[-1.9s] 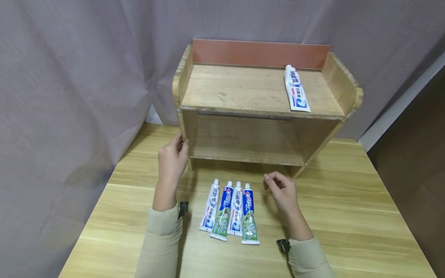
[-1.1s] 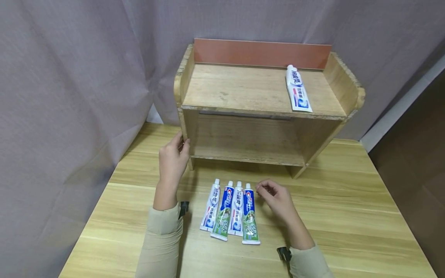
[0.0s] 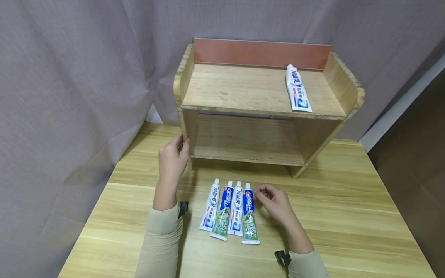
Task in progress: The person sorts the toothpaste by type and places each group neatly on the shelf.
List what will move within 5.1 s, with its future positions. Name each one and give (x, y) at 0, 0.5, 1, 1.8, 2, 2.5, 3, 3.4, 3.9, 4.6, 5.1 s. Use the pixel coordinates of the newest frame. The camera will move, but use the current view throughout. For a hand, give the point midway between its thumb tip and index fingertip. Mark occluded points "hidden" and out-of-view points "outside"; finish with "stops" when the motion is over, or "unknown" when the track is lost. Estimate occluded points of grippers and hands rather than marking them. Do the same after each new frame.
right hand: (261, 192) (262, 192) (259, 200) (257, 207) (256, 207) (256, 208) (257, 209) (257, 208) (260, 207) stops

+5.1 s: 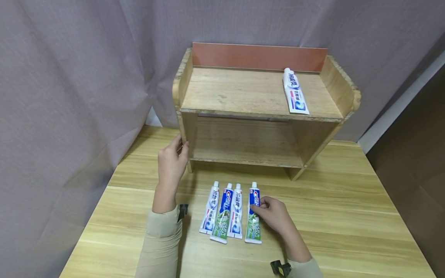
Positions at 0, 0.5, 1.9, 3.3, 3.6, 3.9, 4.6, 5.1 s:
blue and green Crest toothpaste tube: (254, 213) (254, 212) (257, 203) (262, 194) (263, 191) (265, 189) (266, 183) (267, 181)
right hand: (261, 206) (261, 205) (264, 198) (270, 190) (272, 188) (273, 187) (275, 180) (275, 178)

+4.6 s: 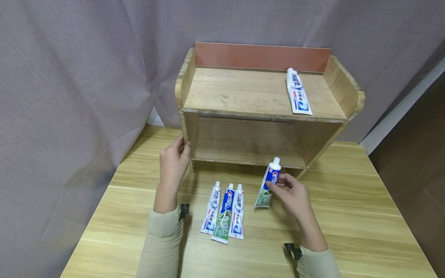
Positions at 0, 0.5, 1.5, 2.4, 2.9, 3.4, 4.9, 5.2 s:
blue and green Crest toothpaste tube: (268, 184) (269, 181) (269, 177) (269, 173) (271, 166) (273, 163) (274, 154) (274, 155)
right hand: (277, 181) (277, 178) (278, 174) (278, 170) (281, 165) (283, 160) (283, 150) (282, 149)

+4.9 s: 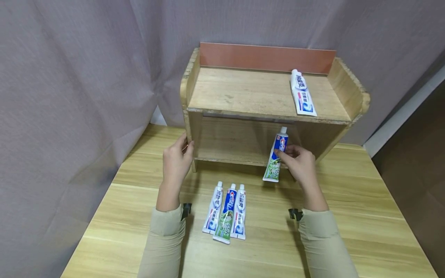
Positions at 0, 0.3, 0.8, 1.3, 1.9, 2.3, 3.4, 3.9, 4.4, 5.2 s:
blue and green Crest toothpaste tube: (277, 155) (277, 156) (276, 156) (275, 157) (275, 157) (276, 155) (276, 149) (276, 146) stops
right hand: (286, 151) (285, 150) (284, 149) (284, 150) (283, 150) (284, 149) (285, 143) (284, 139) stops

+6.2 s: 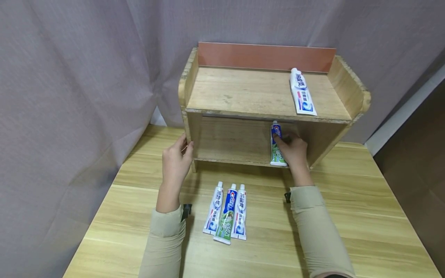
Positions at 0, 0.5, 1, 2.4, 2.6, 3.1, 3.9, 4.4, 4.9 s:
right hand: (284, 138) (284, 137) (285, 137) (288, 138) (288, 138) (289, 140) (294, 146) (297, 152) (296, 159)

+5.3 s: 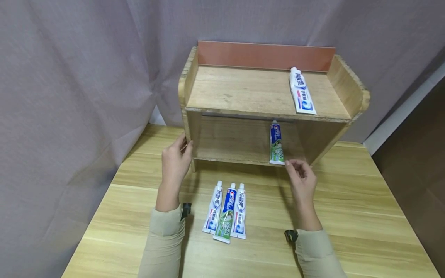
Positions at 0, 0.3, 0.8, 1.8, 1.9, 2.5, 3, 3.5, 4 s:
right hand: (295, 162) (293, 167) (287, 174) (274, 187) (271, 189) (257, 203) (252, 207) stops

